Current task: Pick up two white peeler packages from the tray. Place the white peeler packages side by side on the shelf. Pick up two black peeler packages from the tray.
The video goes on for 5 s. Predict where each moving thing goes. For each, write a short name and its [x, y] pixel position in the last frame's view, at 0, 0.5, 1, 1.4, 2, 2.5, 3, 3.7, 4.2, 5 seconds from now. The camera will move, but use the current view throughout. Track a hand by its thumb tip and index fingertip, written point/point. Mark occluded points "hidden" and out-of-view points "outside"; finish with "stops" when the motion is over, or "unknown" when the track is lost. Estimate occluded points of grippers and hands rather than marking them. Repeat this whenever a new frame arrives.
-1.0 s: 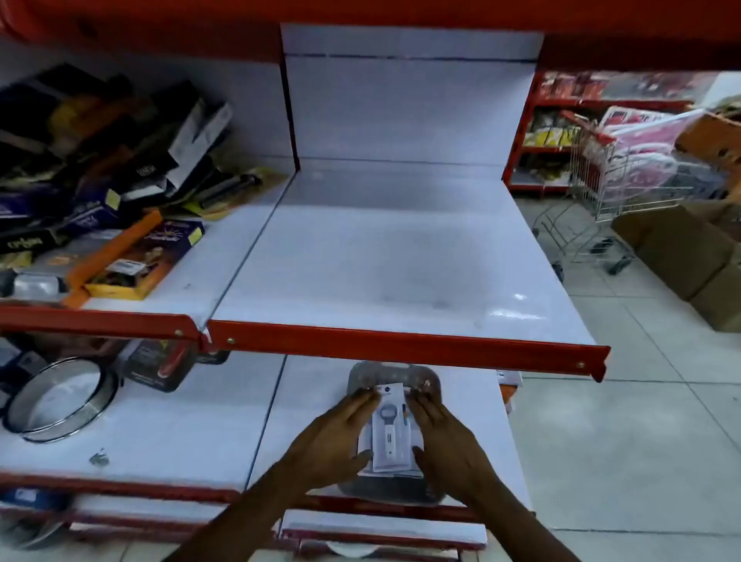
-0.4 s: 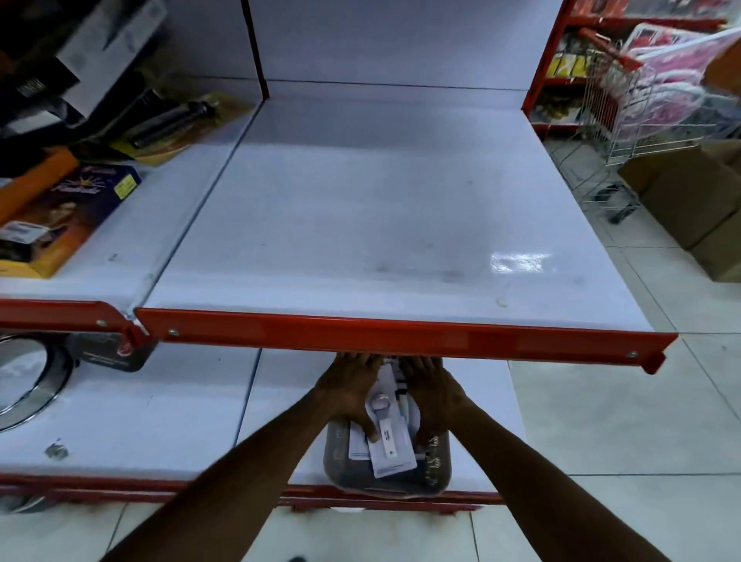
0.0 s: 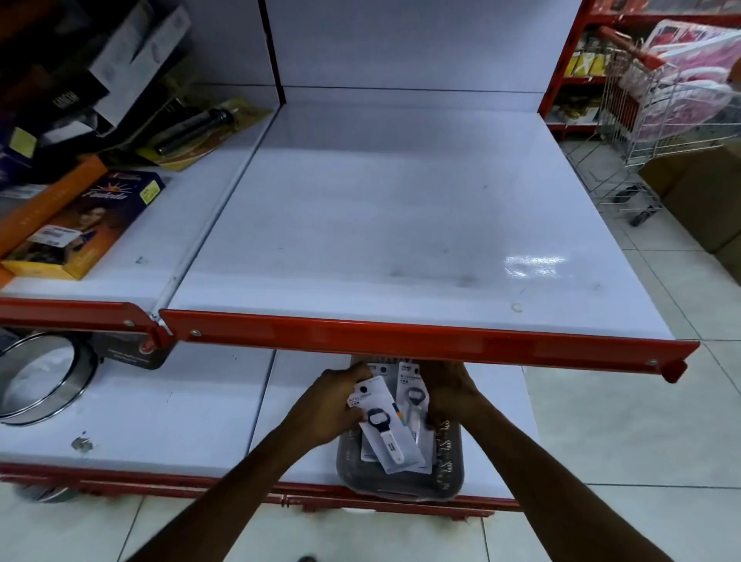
white peeler package: [384, 426] [340, 419] [359, 229] [362, 246] [365, 268] [364, 269] [375, 287] stops
white peeler package: [422, 407] [434, 409] [451, 232] [435, 251] [433, 272] stops
black peeler package: hidden [395, 473] [395, 473] [395, 473] [395, 473] [395, 473] [395, 473] [383, 416] [381, 423] [365, 413]
black peeler package: hidden [442, 477] [442, 477] [442, 477] [442, 477] [442, 477] [442, 477] [416, 418] [416, 429] [496, 388]
left hand: [365, 418]/[370, 380] [325, 394]/[297, 354] [343, 177]/[326, 162] [371, 265]/[365, 205] [371, 298]/[377, 232] [369, 304]/[377, 235] [362, 433]/[360, 399] [385, 447]/[387, 366] [381, 441]/[385, 360] [345, 327]/[325, 282]

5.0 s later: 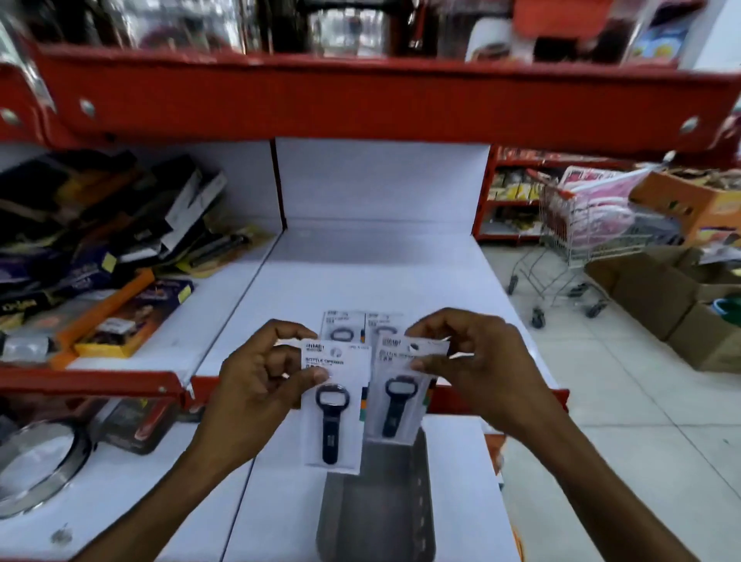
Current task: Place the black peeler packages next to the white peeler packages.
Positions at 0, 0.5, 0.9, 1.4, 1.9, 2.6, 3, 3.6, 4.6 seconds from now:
white peeler package: [343, 330] [343, 330] [343, 330] [343, 330] [343, 330] [344, 351] [345, 354] [343, 354] [340, 349]
white peeler package: [386, 328] [386, 328] [386, 328] [386, 328] [386, 328] [388, 347] stops
black peeler package: [332, 408] [420, 323] [434, 337] [443, 345] [442, 351] [439, 351] stops
black peeler package: [399, 390] [488, 312] [485, 341] [488, 349] [485, 354] [486, 362] stops
left hand: [324, 373]/[313, 345] [411, 285]/[399, 266] [434, 316]/[423, 294] [433, 364]/[433, 314] [435, 373]/[436, 324] [381, 376]/[385, 317] [381, 376]/[388, 321] [381, 377]/[385, 322] [351, 369]/[355, 317]
right hand: [415, 364]/[412, 343] [492, 266]/[478, 256] [475, 311]/[475, 291] [484, 362]/[469, 324] [479, 368]/[465, 330] [429, 359]/[427, 321] [431, 369]/[423, 326] [430, 369]/[423, 329] [416, 367]/[408, 331]

